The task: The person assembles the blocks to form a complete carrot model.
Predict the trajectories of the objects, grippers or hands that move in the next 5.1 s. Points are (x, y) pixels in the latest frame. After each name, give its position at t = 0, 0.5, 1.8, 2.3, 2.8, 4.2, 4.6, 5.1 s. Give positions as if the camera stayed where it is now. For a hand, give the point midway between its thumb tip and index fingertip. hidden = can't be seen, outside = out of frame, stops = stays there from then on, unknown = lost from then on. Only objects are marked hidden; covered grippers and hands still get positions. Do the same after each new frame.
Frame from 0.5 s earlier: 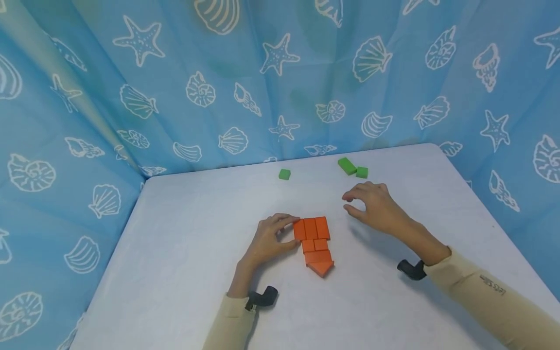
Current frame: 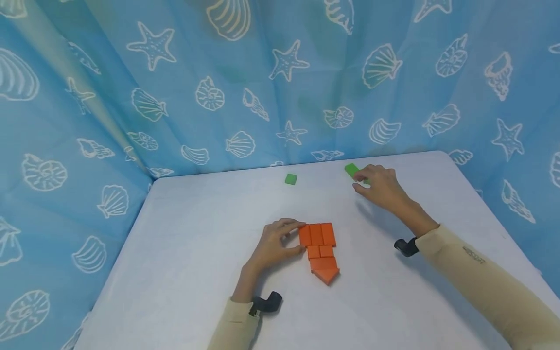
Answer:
green rectangular block: (353, 171) (354, 172) (339, 182) (326, 200) (314, 215) stops
right hand: (356, 182) (358, 174) (347, 183) (335, 200) (323, 214) (310, 181) (302, 177) (295, 180)

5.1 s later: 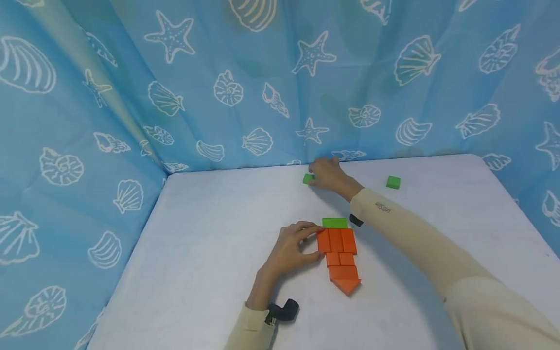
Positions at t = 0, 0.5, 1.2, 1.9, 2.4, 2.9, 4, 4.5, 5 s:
small green square block: (309, 179) (308, 192) (319, 211) stops
small green square block: (394, 182) (394, 182) (394, 182) (394, 182) (394, 182) (394, 182) (379, 190) (366, 200) (355, 207)
right hand: (313, 180) (313, 192) (322, 210) (323, 213) (353, 192) (397, 181) (384, 190) (372, 200) (360, 208)

